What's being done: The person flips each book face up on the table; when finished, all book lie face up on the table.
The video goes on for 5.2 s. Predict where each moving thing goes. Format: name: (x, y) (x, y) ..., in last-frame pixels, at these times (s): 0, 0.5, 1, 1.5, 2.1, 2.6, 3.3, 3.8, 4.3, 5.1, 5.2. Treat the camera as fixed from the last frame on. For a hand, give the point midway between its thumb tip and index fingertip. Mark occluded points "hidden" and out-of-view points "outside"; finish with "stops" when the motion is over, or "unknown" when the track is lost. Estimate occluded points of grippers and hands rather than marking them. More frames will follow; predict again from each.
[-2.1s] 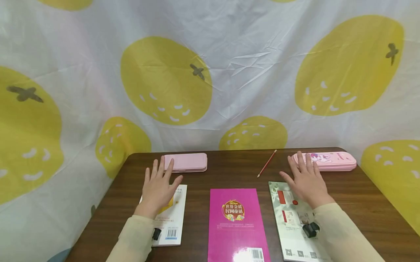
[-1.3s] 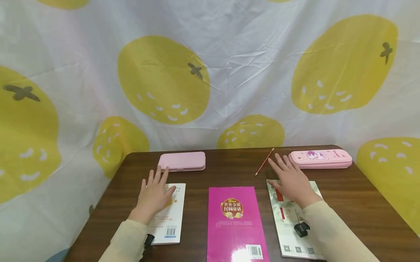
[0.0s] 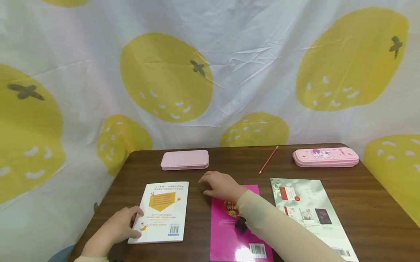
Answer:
white book with orange bear cover: (162, 211) (162, 211) (162, 211) (162, 214) (162, 211) (167, 201) (160, 187) (159, 182) (160, 181) (165, 199) (165, 206)
left hand: (148, 219) (143, 228) (141, 229) (142, 230) (143, 230) (142, 224) (134, 207) (128, 198) (129, 197) (139, 210) (141, 215)
right hand: (205, 184) (194, 187) (193, 188) (192, 185) (194, 183) (198, 179) (197, 165) (197, 163) (197, 163) (197, 180) (196, 182)

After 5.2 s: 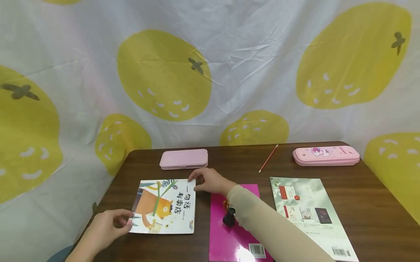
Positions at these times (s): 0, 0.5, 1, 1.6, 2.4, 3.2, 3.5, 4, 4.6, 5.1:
white book with orange bear cover: (165, 206) (165, 211) (166, 212) (166, 212) (166, 211) (164, 212) stops
left hand: (140, 215) (143, 225) (142, 220) (150, 193) (151, 193) (142, 206) (140, 212) (137, 222) (137, 229) (149, 210)
right hand: (195, 182) (194, 186) (193, 189) (194, 208) (195, 221) (198, 203) (198, 197) (195, 190) (191, 185) (207, 185)

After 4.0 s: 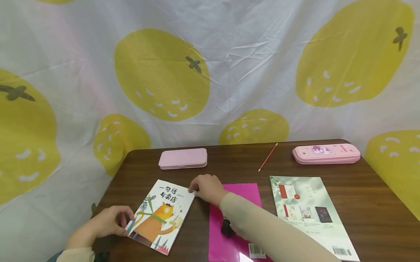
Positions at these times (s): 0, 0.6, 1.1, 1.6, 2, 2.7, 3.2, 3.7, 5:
magenta fairy tale book: (238, 220) (238, 220) (238, 220) (238, 220) (238, 220) (238, 220) (237, 219) (234, 217) (225, 189)
left hand: (137, 222) (136, 230) (148, 211) (185, 203) (209, 214) (218, 230) (215, 236) (215, 240) (190, 204)
right hand: (195, 190) (190, 185) (206, 184) (239, 184) (251, 186) (255, 189) (254, 186) (254, 185) (261, 169)

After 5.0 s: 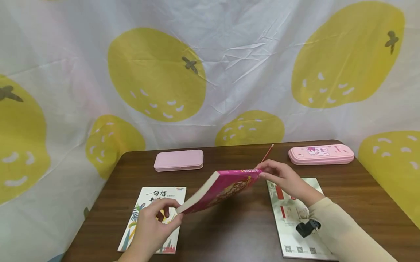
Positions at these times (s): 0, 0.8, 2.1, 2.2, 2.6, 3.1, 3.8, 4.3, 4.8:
magenta fairy tale book: (222, 191) (227, 195) (229, 212) stops
left hand: (186, 207) (191, 206) (199, 230) (200, 231) (200, 234) (200, 207) (199, 194) (199, 193) (198, 202)
right hand: (258, 170) (258, 170) (252, 187) (252, 187) (253, 189) (257, 201) (262, 220) (263, 224) (263, 213)

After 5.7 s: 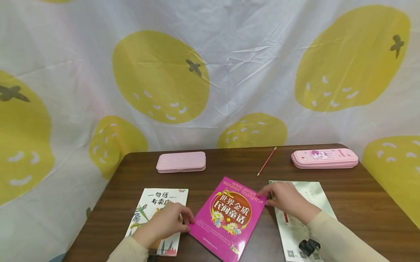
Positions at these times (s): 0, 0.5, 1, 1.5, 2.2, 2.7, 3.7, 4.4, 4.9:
white and pale green magazine: (308, 220) (308, 220) (308, 220) (308, 220) (308, 220) (308, 220) (309, 220) (308, 214) (305, 206)
left hand: (196, 221) (199, 231) (208, 240) (212, 240) (255, 233) (283, 241) (286, 248) (285, 245) (278, 236)
right hand: (260, 196) (255, 187) (250, 182) (256, 183) (297, 184) (317, 185) (318, 187) (319, 183) (323, 175)

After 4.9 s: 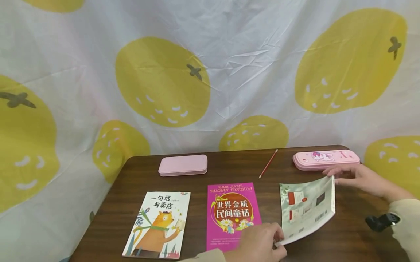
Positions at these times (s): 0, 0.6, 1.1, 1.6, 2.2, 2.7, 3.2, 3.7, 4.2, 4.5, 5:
white and pale green magazine: (307, 207) (308, 192) (310, 192) (312, 198) (312, 220) stops
left hand: (281, 237) (278, 226) (276, 218) (279, 224) (286, 244) (272, 220) (267, 205) (267, 205) (266, 209) (268, 217) (274, 231)
right hand: (325, 176) (329, 163) (329, 160) (325, 166) (318, 188) (325, 198) (346, 217) (348, 224) (345, 217) (343, 209) (333, 197)

